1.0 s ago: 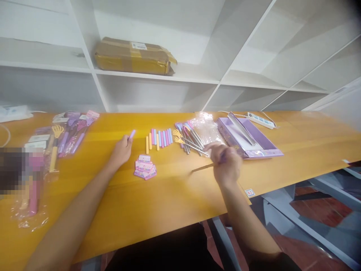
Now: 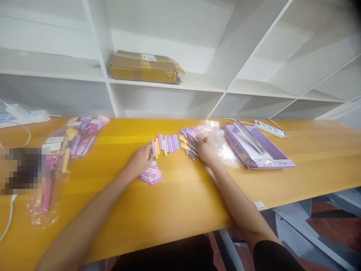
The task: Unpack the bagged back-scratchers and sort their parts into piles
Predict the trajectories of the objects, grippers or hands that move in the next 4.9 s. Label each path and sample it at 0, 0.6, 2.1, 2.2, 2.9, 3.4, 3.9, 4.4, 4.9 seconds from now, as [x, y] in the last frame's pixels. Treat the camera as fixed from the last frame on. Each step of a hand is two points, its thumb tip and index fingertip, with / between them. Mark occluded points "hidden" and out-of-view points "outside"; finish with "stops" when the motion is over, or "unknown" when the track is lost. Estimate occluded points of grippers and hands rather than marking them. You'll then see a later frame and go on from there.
metal rod with purple claw: hidden hidden [95, 128] [95, 128] [144, 139] [159, 161] [162, 162] [165, 160] [165, 158]
clear plastic bag: hidden hidden [92, 135] [92, 135] [143, 140] [159, 170] [162, 170] [173, 164] [173, 160]
pink paper label card: hidden hidden [101, 122] [101, 122] [160, 125] [167, 136] [168, 139] [177, 143] [178, 142]
left hand: [152, 154]/[154, 149] [149, 154]/[153, 149] [98, 136]/[100, 131] [94, 139]/[93, 132] [138, 150]/[144, 147] [166, 153]/[165, 149] [169, 159]/[168, 150] [171, 160]/[171, 152] [169, 160]/[170, 154]

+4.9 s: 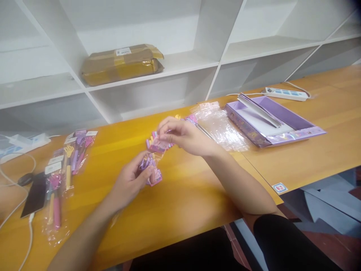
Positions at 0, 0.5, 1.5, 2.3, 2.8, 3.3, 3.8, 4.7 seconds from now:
metal rod with purple claw: [146, 165] [133, 162] [188, 166] [189, 187] [188, 245] [235, 168] [197, 135] [197, 137]
purple handle grip: [122, 211] [120, 206] hidden hidden [161, 200] [123, 149] [146, 151] [146, 152]
clear plastic bag: [142, 172] [127, 171] [224, 106] [218, 131] [218, 131] [218, 131] hidden hidden
pink paper label card: [160, 143] [148, 169] [148, 169] hidden hidden hidden hidden hidden
left hand: [153, 165]/[156, 156] [141, 151]/[139, 154] [175, 181]/[166, 190] [173, 185]/[167, 192] [167, 183]/[155, 188] [128, 148]/[124, 145] [146, 155]/[147, 147] [91, 157]/[86, 150]
right hand: [160, 134]/[164, 138] [147, 151]/[149, 155] [219, 76]/[212, 80] [166, 199]/[168, 197] [163, 228]/[173, 232] [214, 157]/[204, 160] [198, 130]/[199, 131] [198, 137]/[197, 138]

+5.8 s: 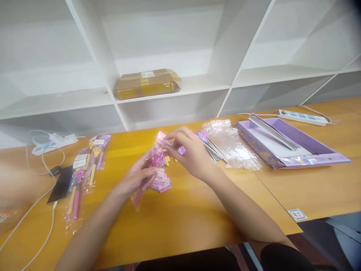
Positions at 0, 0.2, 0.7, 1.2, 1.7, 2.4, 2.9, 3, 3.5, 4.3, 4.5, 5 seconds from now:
metal rod with pink claw: [155, 162] [155, 166] [160, 166] [162, 168] [145, 158] [183, 171] [189, 170] [190, 170] [188, 185] [195, 221] [236, 203] [213, 143]
pink handle grip: [139, 196] [140, 200] [145, 200] [139, 193] [133, 186] [176, 188] [177, 194] [179, 189] [171, 187] [160, 185] [135, 153] [159, 159]
clear plastic bag: [148, 175] [150, 177] [159, 172] [160, 174] [145, 161] [205, 142] [235, 138] [234, 140] [228, 143] [228, 143] [228, 143] hidden
pink paper label card: [162, 139] [160, 143] [169, 147] [176, 154] [165, 167] [159, 173] [159, 173] hidden hidden hidden hidden hidden
left hand: [157, 168]/[160, 149] [165, 175]/[167, 159] [159, 163]/[172, 171] [162, 170]/[169, 159] [149, 151]/[153, 159] [181, 193]/[179, 195] [183, 188]/[189, 191] [183, 186]/[188, 191] [174, 190]/[171, 195] [164, 175]/[154, 180] [144, 157]/[139, 158] [157, 159]/[156, 154]
right hand: [166, 147]/[165, 143] [166, 148]/[165, 146] [184, 138]/[185, 139] [175, 147]/[176, 150] [166, 157]/[167, 158] [195, 122]/[192, 124] [225, 117]/[226, 118] [224, 118]/[224, 117] [171, 190]/[174, 193] [182, 225]/[193, 225] [219, 192]/[216, 199] [212, 139]/[213, 142]

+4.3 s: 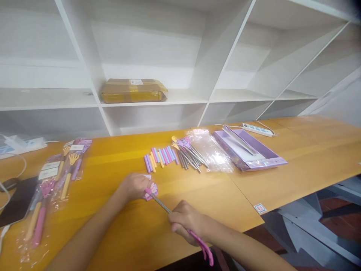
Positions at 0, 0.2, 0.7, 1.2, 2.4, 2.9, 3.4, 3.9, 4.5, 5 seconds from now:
metal rod with pink claw: [183, 224] [221, 201] [197, 149] [197, 154] hidden hidden hidden hidden hidden hidden
pink handle grip: [148, 191] [122, 159] [146, 165] stops
purple back-scratcher: [77, 164] [77, 164] [77, 164] [77, 164] [97, 160] [109, 183] [135, 184] [139, 192] [141, 188] [131, 185]
clear plastic bag: [79, 160] [79, 160] [79, 160] [79, 160] [97, 162] [109, 181] [137, 180] [142, 186] [143, 186] [134, 178]
pink paper label card: [85, 143] [85, 143] [85, 143] [85, 143] [105, 148] [116, 157] [147, 150] [153, 156] [159, 158] [167, 149]
left hand: [152, 181]/[142, 187] [131, 163]/[126, 164] [145, 165]/[143, 160] [141, 167]/[142, 161] [100, 164]/[97, 161] [116, 167]/[112, 166] [148, 173]/[149, 162] [155, 181]/[155, 184] [157, 178]/[159, 175] [146, 168]/[149, 171]
right hand: [173, 230]/[181, 229] [205, 192]/[202, 200] [196, 146]/[197, 148] [192, 150]/[195, 151] [179, 143]/[185, 149] [171, 154]/[176, 158] [152, 158]/[152, 154] [162, 154]/[162, 157] [162, 158]/[162, 158] [168, 147]/[169, 151]

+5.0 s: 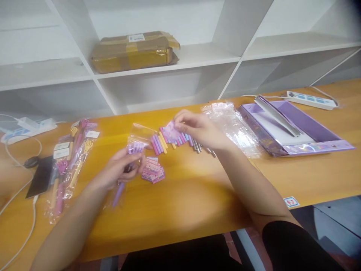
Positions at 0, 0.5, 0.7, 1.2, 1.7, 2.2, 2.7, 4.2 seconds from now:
purple back-scratcher: [126, 175] [142, 191] [155, 186] [192, 180] [197, 176] [180, 161] [183, 219] [171, 239]
clear plastic bag: [127, 169] [143, 190] [156, 183] [241, 131] [264, 105] [233, 131] stops
pink paper label card: [171, 132] [156, 181] [156, 181] [156, 181] [156, 181] hidden hidden hidden
left hand: [144, 155]/[150, 157] [160, 162]/[161, 175] [166, 183]/[173, 184] [183, 213]/[180, 210] [179, 191]/[172, 202] [177, 179]/[178, 184] [174, 183]/[165, 190] [169, 180]/[158, 187]
right hand: [171, 128]/[174, 133] [153, 159]/[151, 152] [161, 136]/[165, 140] [266, 81]/[260, 83] [250, 71]/[257, 80] [208, 124]/[203, 119] [170, 226]/[183, 229] [153, 256]/[169, 242]

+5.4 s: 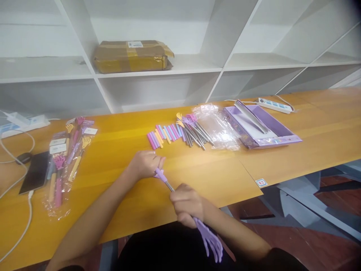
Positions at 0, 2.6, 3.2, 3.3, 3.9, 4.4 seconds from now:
purple back-scratcher: [179, 199] [188, 183] [177, 176] [174, 183] [175, 200] [180, 202]
left hand: [160, 158]/[153, 166] [168, 159]/[163, 170] [157, 152]/[151, 162] [158, 153]/[152, 163] [165, 161]/[155, 169] [169, 162]/[159, 169]
right hand: [178, 217]/[181, 217] [190, 171]/[192, 190] [161, 178]/[163, 180] [157, 185]/[167, 189] [165, 195]/[172, 203] [174, 200]/[179, 208]

